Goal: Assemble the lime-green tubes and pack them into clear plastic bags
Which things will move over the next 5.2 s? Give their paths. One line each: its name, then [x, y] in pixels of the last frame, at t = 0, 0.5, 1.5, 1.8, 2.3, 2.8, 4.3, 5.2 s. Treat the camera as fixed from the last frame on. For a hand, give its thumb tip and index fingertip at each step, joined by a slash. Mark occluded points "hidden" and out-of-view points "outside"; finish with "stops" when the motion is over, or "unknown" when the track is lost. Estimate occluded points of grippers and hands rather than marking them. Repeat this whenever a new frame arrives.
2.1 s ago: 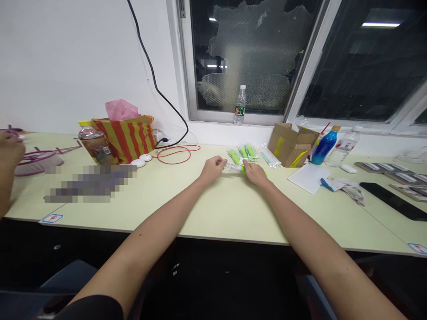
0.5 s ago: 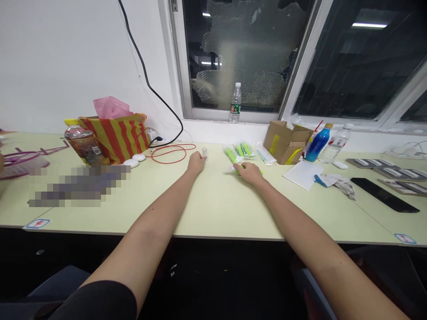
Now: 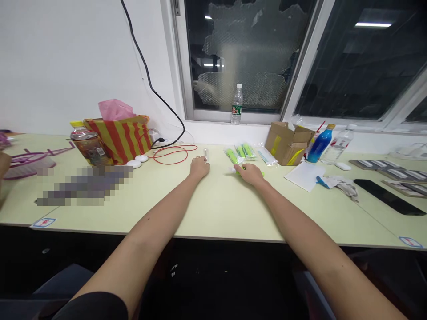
lime-green tube with ribbed collar: [241, 171] [241, 169] [240, 168] [240, 168] [239, 169] [239, 168] [243, 169] [245, 179]
small clear plastic insert: hidden [231, 167] [214, 159] [215, 163] [215, 161] [212, 156] stops
left hand: [208, 164]/[207, 162] [227, 166]/[227, 166] [216, 162]/[214, 162] [217, 169]/[215, 162] [224, 172]/[219, 163] [221, 166]/[216, 158] [234, 161]/[235, 158] [237, 161]/[236, 167]
right hand: [235, 164]/[242, 174] [235, 164]/[242, 173] [239, 163]/[243, 173] [239, 163]/[243, 173] [238, 163]/[242, 173] [237, 163]/[242, 173] [244, 152]/[238, 160] [238, 156]/[238, 171]

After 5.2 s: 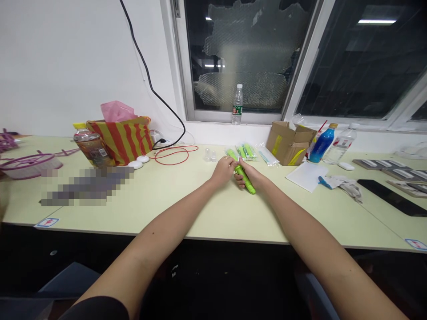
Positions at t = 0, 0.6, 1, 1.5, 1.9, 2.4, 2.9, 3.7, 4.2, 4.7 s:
lime-green tube with ribbed collar: [246, 180] [242, 176] [234, 168] [235, 174] [233, 178] [234, 177] [230, 185] [226, 178] stops
left hand: [237, 161]/[236, 168] [241, 168]/[241, 158] [232, 161]/[230, 150] [235, 165]/[236, 159] [237, 170]/[239, 163] [238, 168]/[241, 162] [239, 174]/[242, 169] [236, 168]/[239, 165] [236, 170]/[238, 170] [236, 169]/[239, 171]
right hand: [239, 157]/[238, 172] [241, 156]/[235, 163] [239, 162]/[234, 157] [238, 163]/[235, 156] [240, 166]/[240, 159] [243, 164]/[244, 160] [247, 161]/[251, 157] [240, 166]/[242, 169] stops

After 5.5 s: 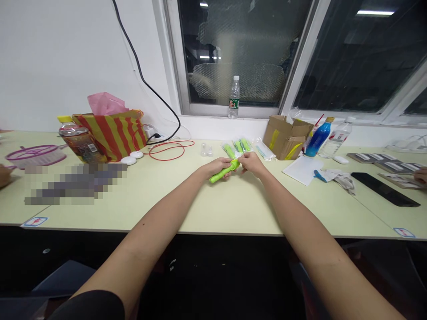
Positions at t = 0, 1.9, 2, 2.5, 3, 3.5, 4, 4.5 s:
lime-green tube with ribbed collar: [223, 172] [231, 165] [231, 159] [233, 158] [244, 155] [239, 157] stops
small yellow piece: hidden hidden hidden hidden [216, 150] [228, 161] [235, 161] [233, 162]
left hand: [233, 166]/[238, 165] [227, 151]/[225, 154] [229, 152]/[227, 156] [232, 151]/[229, 155] [214, 144]/[214, 149] [230, 156]/[230, 159] [235, 164]/[233, 162] [235, 165]/[233, 164]
right hand: [238, 162]/[242, 162] [225, 168]/[227, 163] [230, 167]/[230, 164] [229, 164]/[235, 164] [236, 157]/[240, 160] [230, 160]/[235, 159] [235, 162]/[237, 159] [235, 162]/[238, 160]

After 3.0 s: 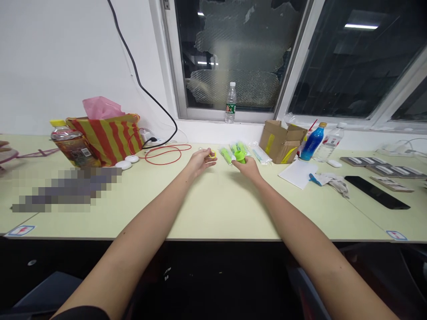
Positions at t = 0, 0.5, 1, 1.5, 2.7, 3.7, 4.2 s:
lime-green tube with ribbed collar: [241, 159] [236, 161] [238, 163] [237, 163] [236, 166] [238, 165] [234, 165]
small yellow piece: [213, 155] [225, 166] [231, 165] [230, 166] [215, 161] [193, 160] [195, 160]
left hand: [211, 148]/[211, 153] [227, 161]/[227, 164] [231, 168]/[230, 167] [232, 170]/[230, 168] [215, 166]/[212, 166] [193, 161]/[195, 161] [193, 161]/[195, 161]
right hand: [233, 162]/[237, 164] [227, 164]/[232, 164] [232, 166]/[234, 163] [232, 167]/[235, 164] [227, 165]/[229, 160] [231, 167]/[233, 164] [228, 169]/[231, 168]

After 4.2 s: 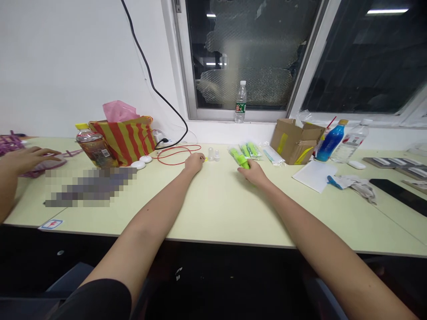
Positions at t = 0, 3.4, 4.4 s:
lime-green tube with ribbed collar: [246, 165] [235, 184] [235, 184]
lime-green tube with clear tip: [236, 155] [236, 155] [246, 156]
clear plastic bag: [235, 153] [235, 153] [247, 154]
left hand: [203, 161]/[205, 160] [185, 287]/[173, 290] [222, 165]/[220, 170]
right hand: [239, 169]/[242, 168] [306, 266]/[315, 272] [251, 158]/[254, 157]

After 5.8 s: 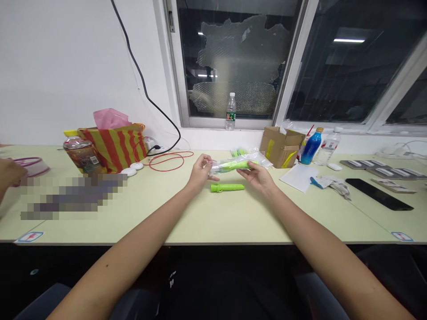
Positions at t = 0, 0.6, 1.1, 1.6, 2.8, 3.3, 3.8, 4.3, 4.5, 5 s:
lime-green tube with clear tip: [233, 165] [239, 164] [241, 165] [239, 165] [226, 174] [228, 177] stops
clear plastic bag: [239, 163] [243, 163] [244, 164] [243, 164] [264, 157] [264, 157] [266, 158] [261, 157] stops
left hand: [215, 161]/[212, 162] [210, 159]/[206, 160] [215, 171]/[218, 169] [223, 171]/[220, 165] [209, 171]/[206, 170] [210, 176]/[212, 176] stops
right hand: [247, 163]/[249, 160] [256, 160]/[256, 159] [258, 160]/[260, 160] [256, 160]/[256, 159] [286, 159]/[281, 156] [283, 163]/[284, 163] [275, 163]/[279, 161] unknown

